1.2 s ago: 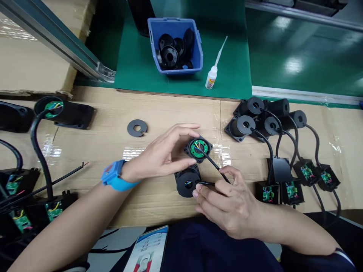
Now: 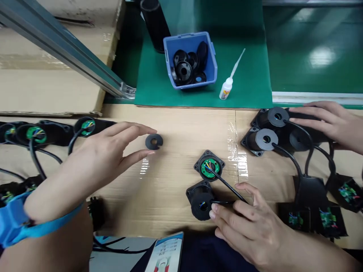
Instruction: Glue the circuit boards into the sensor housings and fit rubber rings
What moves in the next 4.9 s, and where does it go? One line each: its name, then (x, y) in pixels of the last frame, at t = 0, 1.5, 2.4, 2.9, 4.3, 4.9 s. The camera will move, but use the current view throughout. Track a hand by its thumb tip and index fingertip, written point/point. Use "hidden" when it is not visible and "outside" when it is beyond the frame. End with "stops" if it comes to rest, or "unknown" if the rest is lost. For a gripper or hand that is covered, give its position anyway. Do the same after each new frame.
black sensor housing with cable: (201, 200) (203, 200) (200, 203) (201, 203) (207, 198) (211, 199)
black notched rubber ring: (154, 141) hidden (210, 163) (209, 165) stops
left hand: (157, 152)/(157, 132) (205, 174)/(223, 168) (217, 170)/(233, 158) (220, 169)/(232, 156) (197, 215)/(208, 215) (200, 210)/(214, 209)
right hand: (219, 227)/(212, 219) (219, 243)/(216, 213) (213, 214)/(205, 188) (215, 210)/(211, 191) (224, 194)/(215, 178) (225, 195)/(216, 182)

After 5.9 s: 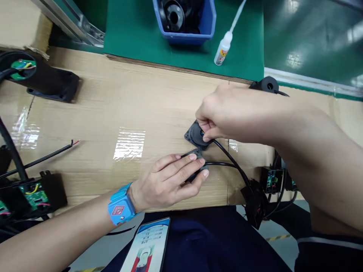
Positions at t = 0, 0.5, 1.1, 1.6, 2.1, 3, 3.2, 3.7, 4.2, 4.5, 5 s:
black sensor housing with cable: (197, 134) (196, 133) (199, 133) (196, 130) (197, 131) (201, 134) (205, 134) (200, 132) (198, 135) (201, 130) (204, 141)
black sensor housing with cable: (193, 165) (187, 161) (193, 168) (207, 177) (203, 181) hidden hidden (190, 169) stops
black notched rubber ring: hidden hidden (202, 131) hidden hidden hidden hidden (201, 130) (201, 133) (210, 123) (216, 132)
left hand: (195, 175)/(207, 177) (196, 174)/(205, 176) (191, 176)/(205, 174) (201, 178)/(209, 173) (201, 181)/(210, 173) (196, 176)/(194, 173) (210, 188)/(197, 179) (216, 144)/(215, 95) (209, 154)/(215, 107) (213, 139)/(210, 102) (217, 145)/(213, 109)
right hand: (201, 135)/(214, 131) (201, 139)/(211, 131) (193, 137)/(190, 121) (195, 131)/(188, 126) (204, 139)/(189, 124) (201, 136)/(192, 128) (200, 131)/(191, 126) (203, 127)/(197, 104) (203, 125)/(198, 104) (233, 106)/(223, 117) (236, 164)/(223, 133)

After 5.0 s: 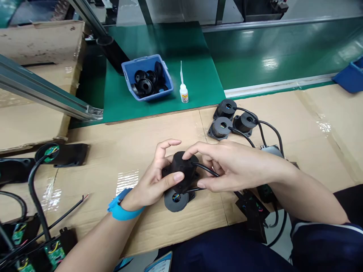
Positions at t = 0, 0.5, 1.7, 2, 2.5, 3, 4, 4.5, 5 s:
black sensor housing with cable: (183, 168) (176, 168) (180, 159) (180, 159) (180, 159) (183, 156) (224, 134) (278, 101) (278, 101)
black sensor housing with cable: (178, 198) (178, 198) (175, 197) (177, 199) (176, 196) (182, 176) (212, 148) (262, 111) (262, 111)
black notched rubber ring: (185, 160) (178, 158) (176, 159) (176, 159) (176, 159) hidden hidden hidden hidden
left hand: (184, 173)/(179, 142) (174, 171)/(173, 143) (165, 165)/(160, 136) (152, 153)/(140, 129) (142, 160)/(133, 125) (184, 184)/(186, 154) (215, 161)/(232, 128) (239, 176)/(271, 144) outside
right hand: (200, 186)/(185, 162) (219, 139)/(200, 156) (184, 219)/(179, 202) (177, 217)/(182, 201) (175, 216)/(178, 200) (268, 271)/(275, 234) (339, 236)/(314, 210) unknown

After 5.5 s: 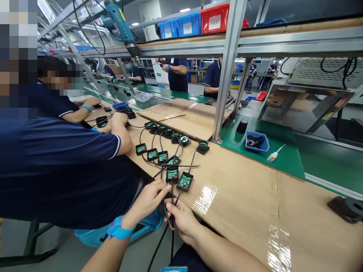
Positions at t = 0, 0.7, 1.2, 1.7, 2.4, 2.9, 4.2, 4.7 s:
black sensor housing with cable: (184, 141) (190, 144) (224, 159) (256, 186) (256, 186) (256, 186) (254, 195) (252, 205)
black sensor housing with cable: (202, 147) (203, 148) (234, 161) (271, 181) stops
black notched rubber ring: hidden hidden hidden hidden hidden (245, 154) (235, 180) (235, 180)
white glue bottle: (273, 156) (273, 156) (273, 156) (273, 156) (273, 156) (287, 159) (320, 192) (324, 196)
left hand: (171, 184)/(169, 193) (194, 140)/(193, 138) (224, 168)/(222, 165) (259, 164)/(255, 162) (252, 142)/(253, 139) (249, 157)/(249, 161) (260, 197)/(265, 185) (257, 205)/(261, 209)
right hand: (165, 201)/(163, 203) (216, 185)/(203, 187) (308, 241)/(288, 236) outside (281, 163)/(282, 161) (280, 156)/(280, 158) (318, 187)/(315, 192) (324, 189)/(318, 197)

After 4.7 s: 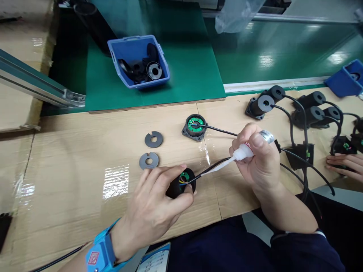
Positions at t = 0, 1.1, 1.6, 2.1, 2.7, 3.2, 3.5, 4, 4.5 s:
black sensor housing with cable: (181, 182) (186, 188) (185, 188) (185, 188) (182, 189) (192, 187) (195, 189) stops
white glue bottle: (254, 146) (235, 166) (234, 166) (234, 167) (237, 176) (234, 159) (226, 160) (225, 159) (253, 145)
left hand: (182, 188)/(187, 196) (191, 193)/(181, 205) (195, 197)/(182, 206) (193, 198)/(183, 204) (197, 198)/(176, 185) (198, 201)/(186, 181) (199, 203)/(188, 183) (200, 203)/(189, 185) (197, 162)/(179, 136)
right hand: (254, 135)/(244, 143) (225, 165)/(227, 171) (221, 167)/(228, 173) (221, 166)/(230, 173) (219, 193)/(226, 177) (224, 157)/(228, 161) (208, 163)/(222, 166) (208, 161)/(221, 165) (263, 130)/(245, 147)

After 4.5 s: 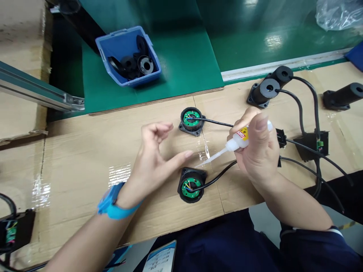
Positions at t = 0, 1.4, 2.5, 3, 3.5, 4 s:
black sensor housing with cable: (192, 121) (180, 157) (190, 156) stops
white glue bottle: (248, 135) (237, 136) (227, 130) (224, 130) (224, 131) (227, 128)
left hand: (193, 157)/(173, 131) (182, 160)/(185, 140) (198, 168)/(194, 142) stops
right hand: (257, 117)/(242, 138) (229, 129)/(229, 140) (220, 118)/(224, 133) (212, 121)/(222, 134) (214, 122)/(222, 135) (219, 118)/(226, 133)

